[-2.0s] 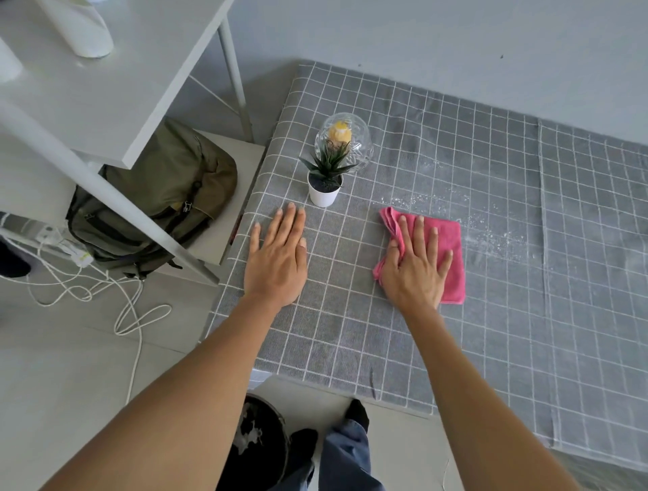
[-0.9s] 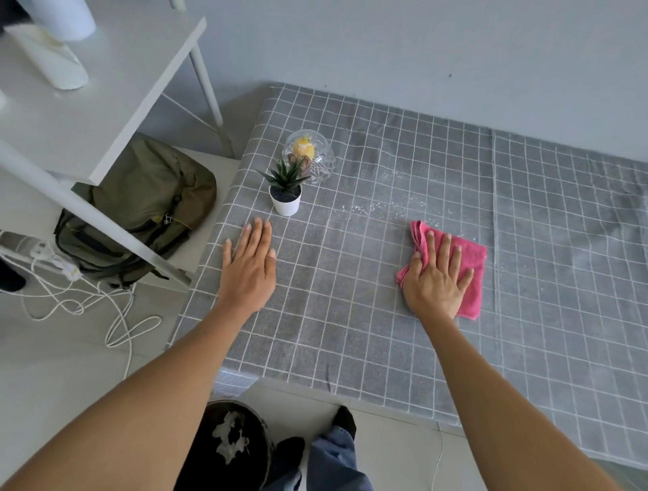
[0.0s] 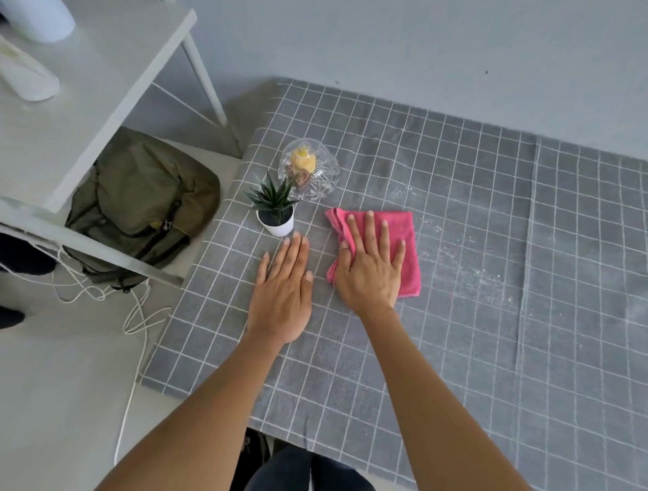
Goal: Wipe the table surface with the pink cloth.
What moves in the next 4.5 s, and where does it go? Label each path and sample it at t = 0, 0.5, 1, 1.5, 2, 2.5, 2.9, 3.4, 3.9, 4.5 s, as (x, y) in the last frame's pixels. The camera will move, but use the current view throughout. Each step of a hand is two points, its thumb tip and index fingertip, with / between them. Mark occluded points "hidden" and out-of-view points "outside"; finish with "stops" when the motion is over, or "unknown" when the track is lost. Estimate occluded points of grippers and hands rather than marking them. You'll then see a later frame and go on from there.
pink cloth: (376, 252) (354, 256) (367, 254) (385, 251) (449, 266) (446, 267) (465, 273) (440, 267) (491, 285) (421, 263)
left hand: (305, 271)/(300, 236) (304, 271)/(299, 236) (304, 271)/(299, 236) (304, 271)/(301, 236) (304, 271)/(302, 237) (341, 234)/(342, 204) stops
right hand: (347, 242)/(355, 212) (324, 252)/(327, 221) (338, 250)/(338, 220) (358, 241)/(365, 212) (424, 253)/(434, 223) (418, 247)/(433, 221) (436, 258)/(450, 230) (411, 250)/(431, 220) (465, 267)/(482, 239) (397, 252)/(406, 221)

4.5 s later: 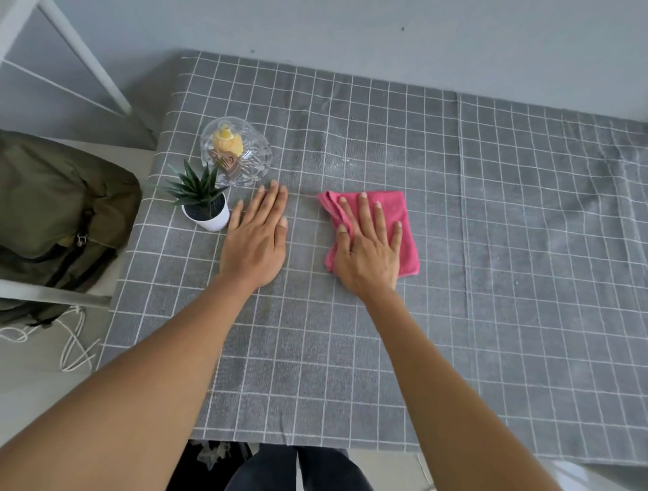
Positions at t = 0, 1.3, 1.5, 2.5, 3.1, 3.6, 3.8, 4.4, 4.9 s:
pink cloth: (370, 233) (367, 200) (348, 194) (351, 189) (331, 187) (339, 180) (337, 184) (388, 227) (364, 240)
left hand: (281, 218)/(280, 185) (282, 217)/(278, 184) (280, 217)/(278, 185) (280, 217)/(278, 184) (281, 217)/(277, 185) (280, 217)/(278, 184) (280, 217)/(279, 185) (272, 235)/(269, 202) (265, 243)/(264, 208)
right hand: (344, 226)/(348, 193) (338, 188)/(346, 159) (321, 188)/(322, 159) (322, 178)/(329, 151) (304, 184)/(300, 156) (309, 175)/(305, 151) (308, 183)/(304, 156) (360, 213)/(370, 184) (337, 236)/(337, 205)

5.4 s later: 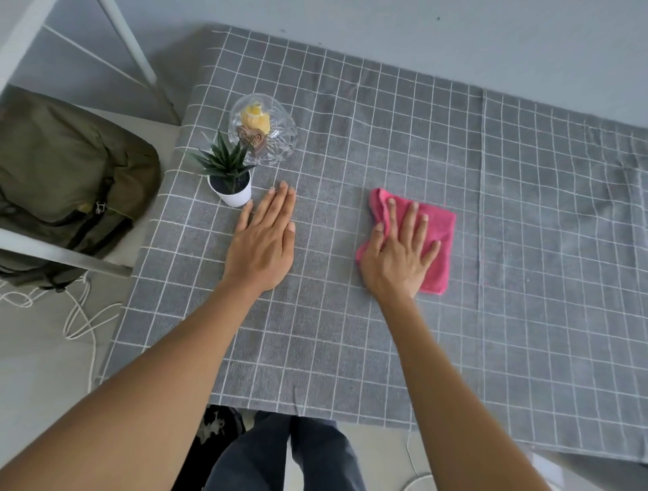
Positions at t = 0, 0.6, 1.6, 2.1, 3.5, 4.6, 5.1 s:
pink cloth: (409, 242) (438, 254) (522, 281) (506, 281) (484, 283) (597, 345) (530, 370)
left hand: (288, 222)/(288, 187) (287, 222)/(286, 187) (406, 253)/(402, 218) (404, 251)/(404, 219) (404, 252)/(403, 219) (458, 319)/(452, 280) (457, 319)/(454, 281)
right hand: (382, 226)/(398, 197) (417, 241)/(429, 215) (502, 266)/(512, 238) (489, 271)/(493, 240) (466, 279)/(462, 246) (579, 329)/(588, 305) (506, 363)/(506, 326)

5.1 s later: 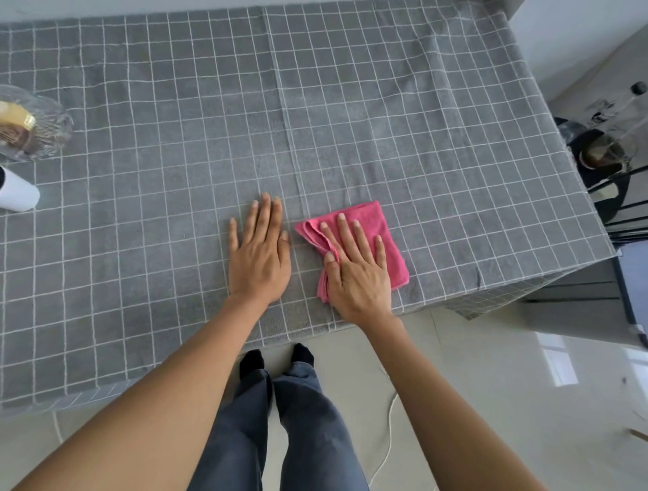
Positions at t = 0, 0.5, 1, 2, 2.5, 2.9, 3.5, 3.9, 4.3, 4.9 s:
pink cloth: (356, 251) (413, 243) (388, 208) (294, 129) (287, 113) (314, 116) (352, 129) (265, 169) (247, 182) (245, 224)
left hand: (281, 233)/(272, 200) (282, 233)/(271, 201) (274, 226)/(267, 194) (178, 138)/(161, 109) (175, 137)/(161, 109) (177, 138)/(162, 108) (177, 138)/(164, 109) (136, 195)/(119, 166) (136, 197)/(118, 166) (146, 224)/(129, 193)
right hand: (332, 254)/(328, 222) (388, 233)/(393, 202) (365, 199)/(368, 172) (265, 117)/(270, 91) (261, 108)/(261, 78) (285, 101)/(293, 78) (330, 119)/(337, 99) (235, 162)/(236, 134) (219, 183)/(212, 155) (211, 223)/(210, 189)

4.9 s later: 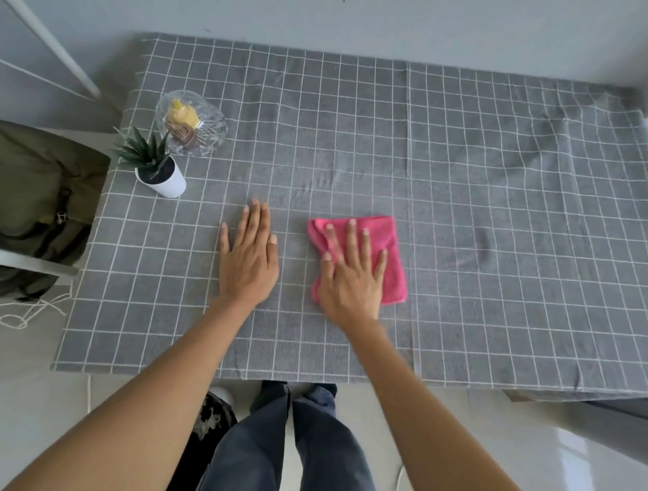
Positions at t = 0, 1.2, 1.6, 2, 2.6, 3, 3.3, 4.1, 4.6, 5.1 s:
pink cloth: (358, 260) (416, 289) (359, 283) (362, 286) (361, 283) (359, 275) (389, 266) outside (627, 327) (633, 346)
left hand: (268, 236)/(260, 204) (269, 236)/(259, 206) (272, 277)/(260, 241) (315, 305)/(299, 271) (365, 325)/(348, 277) (339, 304)/(342, 259) (352, 267)/(365, 217) (611, 278)/(609, 229) (573, 353)/(600, 309) (601, 375)/(583, 328)
right hand: (329, 251)/(334, 219) (391, 273)/(404, 244) (324, 276)/(338, 241) (366, 313)/(375, 273) (391, 318)/(392, 274) (407, 308)/(400, 260) (435, 281)/(433, 235) outside outside outside/(643, 329)

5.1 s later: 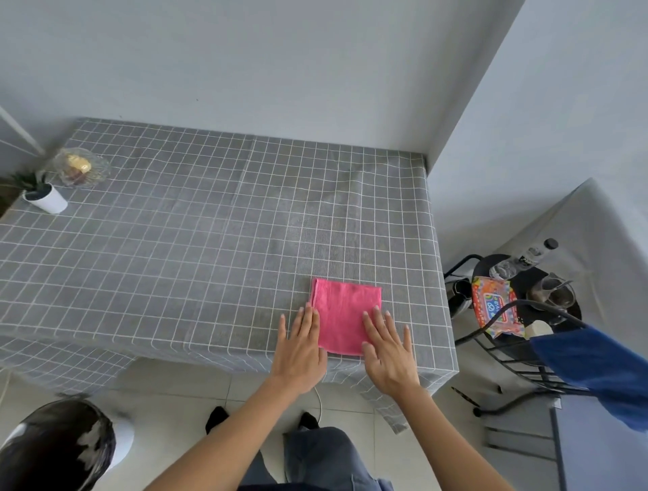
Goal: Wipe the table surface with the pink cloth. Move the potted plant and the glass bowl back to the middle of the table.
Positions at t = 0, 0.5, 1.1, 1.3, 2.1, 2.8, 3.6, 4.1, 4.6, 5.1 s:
small plant in white pot: (39, 192) (39, 192) (39, 192) (39, 192) (39, 192) (39, 192) (42, 193) (43, 191) (31, 195) (95, 188)
glass bowl with ornaments: (80, 168) (80, 168) (80, 168) (80, 168) (80, 168) (80, 168) (78, 168) (79, 168) (91, 173) (168, 175)
left hand: (324, 339)/(316, 304) (327, 308)/(320, 280) (317, 300)/(311, 274) (268, 281)/(258, 256) outside (39, 239)/(20, 226) (59, 197)/(14, 189) (54, 195)/(19, 187) (45, 198)/(4, 188) (104, 198)/(75, 175)
right hand: (368, 342)/(367, 308) (361, 311)/(369, 287) (356, 302)/(364, 283) (336, 284)/(345, 264) (99, 263)/(112, 238) (106, 210)/(112, 190) (71, 189)/(82, 145) (65, 186)/(82, 147) (78, 189)/(93, 153) (154, 193)/(175, 156)

